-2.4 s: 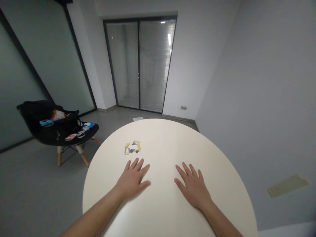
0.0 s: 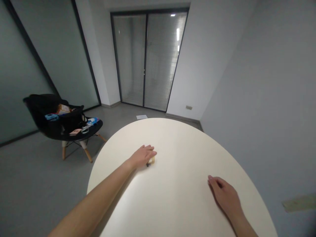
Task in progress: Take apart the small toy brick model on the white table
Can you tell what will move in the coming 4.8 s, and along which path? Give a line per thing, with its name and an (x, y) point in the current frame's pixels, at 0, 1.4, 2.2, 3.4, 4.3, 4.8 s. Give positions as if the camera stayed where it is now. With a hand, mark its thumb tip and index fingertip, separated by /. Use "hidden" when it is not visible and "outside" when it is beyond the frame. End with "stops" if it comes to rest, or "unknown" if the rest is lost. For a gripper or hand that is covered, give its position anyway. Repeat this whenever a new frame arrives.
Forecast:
pile of toy bricks: (150, 161) (185, 201) stops
thin tan brick: hidden (169, 190) hidden (181, 176) (211, 163) (212, 163)
left hand: (154, 152)/(157, 154) (169, 170)/(170, 170) (175, 178)/(176, 181) (176, 173)/(175, 174) (173, 170)/(173, 173) (170, 178)/(172, 178)
right hand: (209, 176)/(210, 185) (201, 179)/(202, 182) (189, 199)/(181, 183) (179, 177)/(180, 178) (210, 163)/(210, 166) (210, 162)/(210, 165)

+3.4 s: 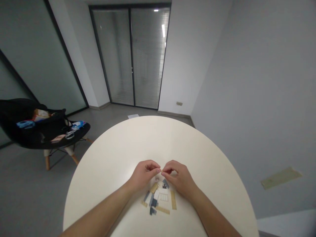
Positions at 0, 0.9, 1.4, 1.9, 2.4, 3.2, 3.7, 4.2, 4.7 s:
thin tan brick: (161, 172) (193, 155) stops
thin tan brick: (163, 211) (163, 211) (163, 211) (165, 212) (167, 214) (162, 173) (161, 170) stops
left hand: (160, 169)/(159, 170) (157, 167)/(158, 170) (154, 175)/(156, 175) (164, 214)/(164, 215) (165, 213)/(163, 213) (163, 177)/(159, 177) (162, 172)/(158, 169) (161, 171)/(157, 166) (159, 169)/(156, 162)
right hand: (163, 172)/(164, 174) (195, 155)/(196, 158) (195, 154)/(196, 157) (197, 152)/(198, 156) (181, 156)/(182, 162) (172, 163)/(173, 168) (163, 172)/(161, 171) (163, 173)/(161, 173) (164, 170)/(161, 172)

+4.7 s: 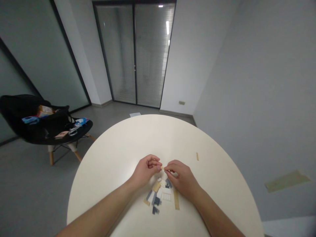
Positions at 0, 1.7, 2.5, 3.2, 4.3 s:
thin tan brick: (165, 169) hidden hidden (197, 156) (197, 156)
wide tan brick: (157, 187) (157, 187) (159, 180) (161, 173) (189, 160)
left hand: (162, 168)/(159, 162) (159, 178)/(163, 179) unknown
right hand: (167, 170)/(164, 171) (198, 154)/(200, 157) (187, 154)/(188, 157) (164, 180)/(160, 173) (190, 164)/(189, 158)

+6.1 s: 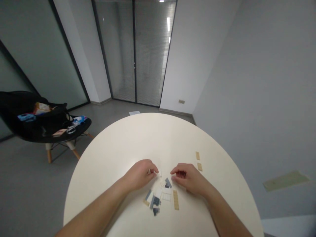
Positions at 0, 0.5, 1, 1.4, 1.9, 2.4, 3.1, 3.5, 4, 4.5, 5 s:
long grey brick: (152, 202) (152, 200) (156, 189) (161, 176) (163, 173) (184, 157) (204, 166) hidden hidden hidden hidden
left hand: (154, 174)/(158, 175) (147, 214)/(158, 199) (153, 196)/(157, 188) (160, 182)/(164, 174) (163, 182)/(166, 174) (162, 177)/(166, 170) (161, 173)/(163, 172) (160, 174)/(164, 173) (157, 178)/(161, 179) (149, 184)/(155, 185) (155, 177)/(162, 171)
right hand: (174, 177)/(171, 176) (170, 181)/(166, 179) (171, 178)/(167, 177) (164, 178)/(166, 180) (162, 175)/(166, 180) (183, 159)/(184, 156) (204, 164)/(203, 166) (198, 163)/(199, 164) (195, 164)/(196, 164) (194, 162)/(196, 164) (177, 166)/(176, 168)

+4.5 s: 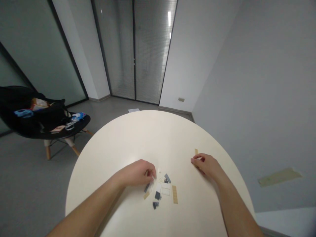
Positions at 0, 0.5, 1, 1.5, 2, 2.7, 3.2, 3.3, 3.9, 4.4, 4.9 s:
small white brick: (160, 170) (159, 167) (161, 169) (163, 167) (164, 168) (191, 155) (200, 163) stops
left hand: (148, 179)/(155, 180) (155, 172)/(161, 167) (160, 169)/(161, 172) (163, 168)/(159, 167) (166, 169)/(161, 165) (160, 160)/(158, 160) (161, 161)/(159, 164) (160, 161)/(159, 164) (160, 165)/(159, 168) (158, 175)/(162, 178) (158, 176)/(161, 176)
right hand: (193, 159)/(194, 160) (176, 162)/(175, 164) (164, 170)/(162, 170) (163, 172)/(161, 167) (164, 170)/(161, 168) (191, 157)/(189, 154) (202, 167)/(199, 164) (202, 166)/(199, 163) (199, 162)/(197, 158) (196, 156)/(194, 155) (171, 181)/(163, 173)

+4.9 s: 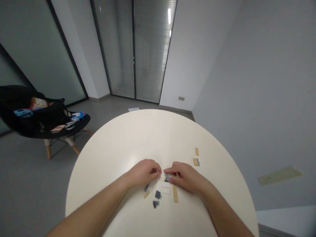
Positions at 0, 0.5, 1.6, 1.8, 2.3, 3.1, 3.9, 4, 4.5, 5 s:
short grey brick: (167, 176) (170, 176) (173, 156) (199, 146) (204, 152) (202, 150) stops
long white brick: (151, 186) (151, 186) (151, 186) (151, 186) (151, 186) (151, 182) (155, 160) (155, 159) (160, 163) (168, 160)
left hand: (158, 174)/(162, 175) (158, 174)/(162, 176) (161, 167)/(164, 164) (157, 165)/(159, 164) (156, 165)/(158, 166) (149, 192)/(155, 181) (159, 169)/(158, 164) (160, 167)/(157, 161) (161, 159)/(156, 160) (161, 161)/(158, 160)
right hand: (171, 179)/(164, 172) (172, 181)/(169, 175) (177, 156)/(174, 155) (202, 146)/(201, 145) (206, 151)/(205, 150) (205, 149)/(205, 150) (195, 147)/(194, 146) (181, 154)/(181, 152) (162, 167)/(162, 165) (171, 160)/(167, 159)

